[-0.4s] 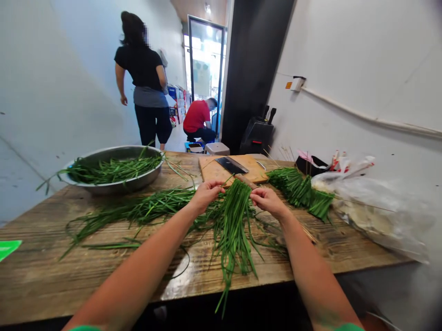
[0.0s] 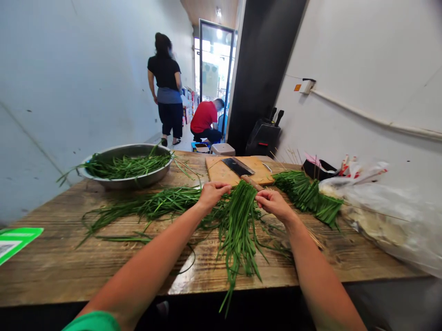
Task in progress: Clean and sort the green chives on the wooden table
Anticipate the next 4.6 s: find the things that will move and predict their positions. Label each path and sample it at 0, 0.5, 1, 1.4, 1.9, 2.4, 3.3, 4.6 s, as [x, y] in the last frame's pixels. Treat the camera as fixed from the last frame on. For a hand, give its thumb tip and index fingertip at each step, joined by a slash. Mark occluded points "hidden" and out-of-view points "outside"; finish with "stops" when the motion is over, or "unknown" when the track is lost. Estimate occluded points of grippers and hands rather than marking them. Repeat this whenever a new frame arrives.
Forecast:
right hand: [255, 198]/[257, 203] [254, 198]/[258, 205] [254, 199]/[257, 204] [254, 200]/[257, 206] [253, 200]/[256, 205] [257, 198]/[260, 203] [264, 198]/[266, 203] [257, 198]/[261, 203]

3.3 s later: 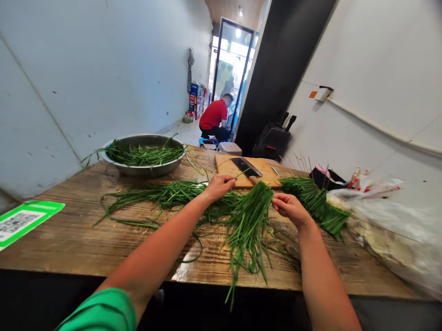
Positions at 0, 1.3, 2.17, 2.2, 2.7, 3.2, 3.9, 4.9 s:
bunch of chives on a skewer: [251, 217] [248, 216] [248, 216] [248, 216] [247, 217] [249, 216] [307, 175] [256, 208]
left hand: [237, 183]/[239, 183] [244, 182]/[243, 180] [242, 183]/[243, 180] [242, 183]/[243, 180] [242, 183]/[245, 179] [242, 180]/[244, 177] [234, 209]/[235, 210] [242, 183]/[240, 184]
right hand: [273, 200]/[274, 205] [267, 198]/[269, 204] [266, 200]/[268, 205] [266, 200]/[268, 205] [266, 200]/[268, 204] [271, 199]/[272, 203] [327, 185]/[327, 189] [278, 196]/[279, 199]

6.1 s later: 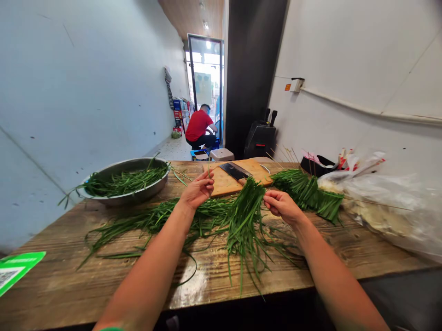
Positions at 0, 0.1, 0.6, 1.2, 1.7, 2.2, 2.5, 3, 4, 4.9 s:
bunch of chives on a skewer: [246, 212] [246, 213] [244, 214] [245, 216] [244, 217] [243, 217] [243, 217] [243, 218] [242, 220] [240, 226]
pile of loose chives: [162, 216] [162, 216] [162, 216] [162, 216] [162, 216] [162, 216] [162, 216] [162, 216] [162, 216] [192, 198]
left hand: [212, 182]/[213, 170] [215, 186]/[217, 175] [237, 185]/[239, 187] [240, 181]/[241, 180] [238, 181]/[238, 177] [238, 181]/[240, 179] [238, 181]/[240, 179] [239, 184]/[240, 181] [224, 246]/[230, 237] [193, 193]/[202, 181]
right hand: [264, 198]/[268, 204] [264, 198]/[267, 203] [263, 198]/[266, 203] [263, 200]/[265, 204] [261, 201]/[264, 206] [261, 201]/[264, 205] [261, 201]/[264, 206] [261, 201]/[264, 206] [259, 205]/[262, 210] [262, 205]/[264, 212]

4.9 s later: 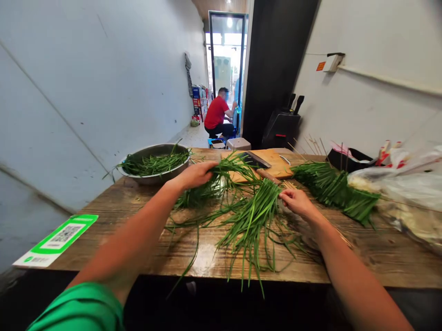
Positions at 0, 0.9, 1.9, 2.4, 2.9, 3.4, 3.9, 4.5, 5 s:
pile of loose chives: [211, 182] [214, 193] [194, 194] stops
left hand: [212, 177]/[221, 166] [198, 187]/[200, 191] [251, 173]/[252, 175] [256, 174]/[257, 176] [257, 177]/[261, 178] [254, 189]/[263, 186] [240, 178]/[242, 178] [239, 177]/[244, 176] [244, 187]/[245, 187]
right hand: [280, 195]/[281, 202] [280, 196]/[282, 203] [277, 189]/[276, 195] [276, 190]/[277, 195] [277, 189]/[277, 195] [282, 188]/[282, 193] [283, 188]/[284, 193] stops

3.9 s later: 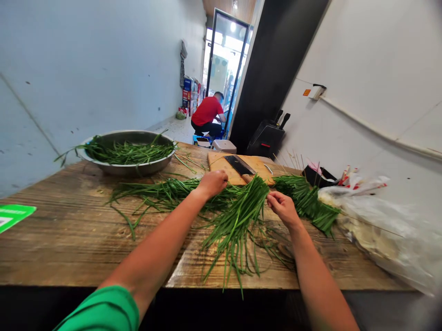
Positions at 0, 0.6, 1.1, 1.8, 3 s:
left hand: [227, 182]/[229, 182] [226, 181]/[230, 180] [229, 191]/[230, 192] [230, 188]/[229, 191] [236, 179]/[238, 179]

